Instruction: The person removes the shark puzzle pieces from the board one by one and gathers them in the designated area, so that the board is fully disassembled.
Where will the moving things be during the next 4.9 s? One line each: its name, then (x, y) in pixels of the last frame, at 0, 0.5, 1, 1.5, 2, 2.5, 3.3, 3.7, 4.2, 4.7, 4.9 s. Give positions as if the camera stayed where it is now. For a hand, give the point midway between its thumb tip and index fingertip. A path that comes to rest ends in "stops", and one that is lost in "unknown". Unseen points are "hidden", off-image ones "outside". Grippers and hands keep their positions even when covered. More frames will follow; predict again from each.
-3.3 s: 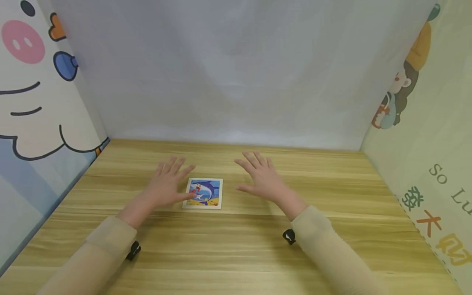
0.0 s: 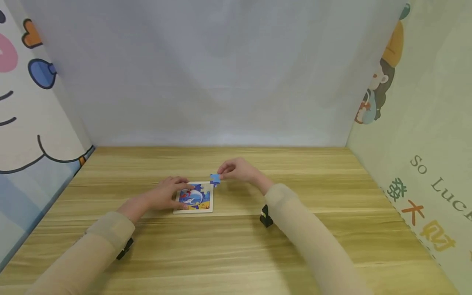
light blue corner puzzle piece: (215, 179) (236, 175) (259, 176) (274, 180) (270, 181) stops
right hand: (217, 174) (237, 170) (258, 172) (272, 175) (268, 177) (266, 173) (235, 163) (217, 168) (203, 176) (202, 186) (203, 186)

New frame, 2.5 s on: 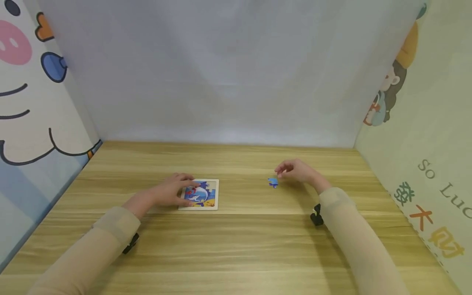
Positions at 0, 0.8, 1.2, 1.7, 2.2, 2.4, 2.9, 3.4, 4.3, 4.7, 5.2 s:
dark blue shark fin puzzle piece: (203, 184) (203, 184) (203, 184) (203, 184) (203, 184) (203, 184) (202, 184) (201, 184) (201, 183) (206, 175) (226, 168)
right hand: (272, 172) (241, 162) (223, 166) (208, 173) (208, 184) (208, 184) (207, 183) (206, 183) (206, 180) (210, 172) (228, 165)

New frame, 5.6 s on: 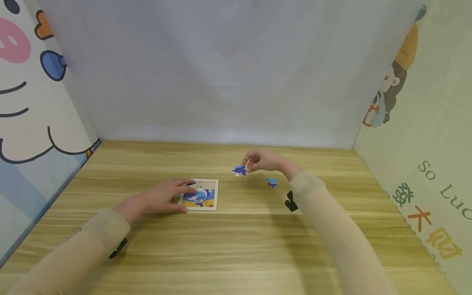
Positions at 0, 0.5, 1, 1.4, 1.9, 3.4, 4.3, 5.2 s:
dark blue shark fin puzzle piece: (240, 170) (251, 177) (253, 181) stops
left hand: (193, 198) (193, 198) (193, 197) (193, 195) (191, 191) (188, 186) stops
right hand: (241, 167) (252, 174) (254, 178) (251, 175) (236, 170) (195, 185) stops

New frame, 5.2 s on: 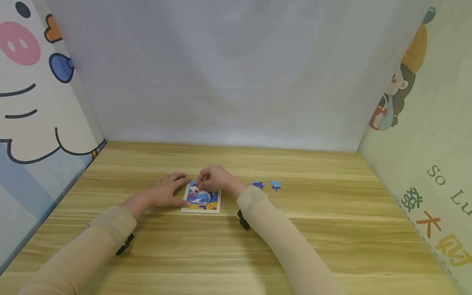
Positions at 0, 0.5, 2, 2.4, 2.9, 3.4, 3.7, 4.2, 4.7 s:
blue and white corner puzzle piece: (194, 184) (195, 184) (237, 181) stops
right hand: (198, 184) (199, 180) (237, 176) (238, 177) (236, 173) (226, 177) (219, 184) (214, 192) (215, 192)

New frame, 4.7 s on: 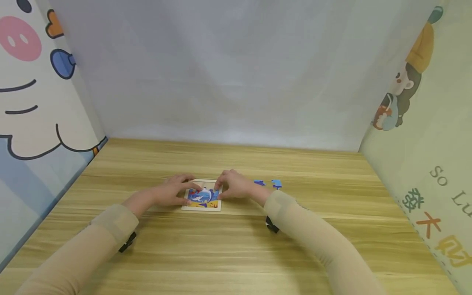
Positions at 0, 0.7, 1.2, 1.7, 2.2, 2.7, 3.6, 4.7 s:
blue striped edge puzzle piece: (215, 194) (214, 194) (219, 187) (239, 184) (263, 191) (279, 197) (281, 200) (283, 199)
right hand: (215, 192) (215, 188) (222, 182) (239, 180) (262, 187) (276, 191) (277, 193) (242, 172)

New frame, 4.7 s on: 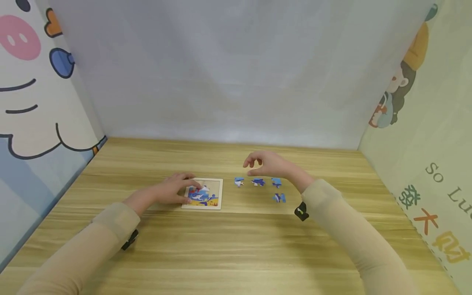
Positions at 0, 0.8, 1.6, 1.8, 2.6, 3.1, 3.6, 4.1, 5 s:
right hand: (242, 170) (212, 180) (206, 188) (206, 188) (204, 184) (204, 184) (204, 184) (203, 184) (208, 179)

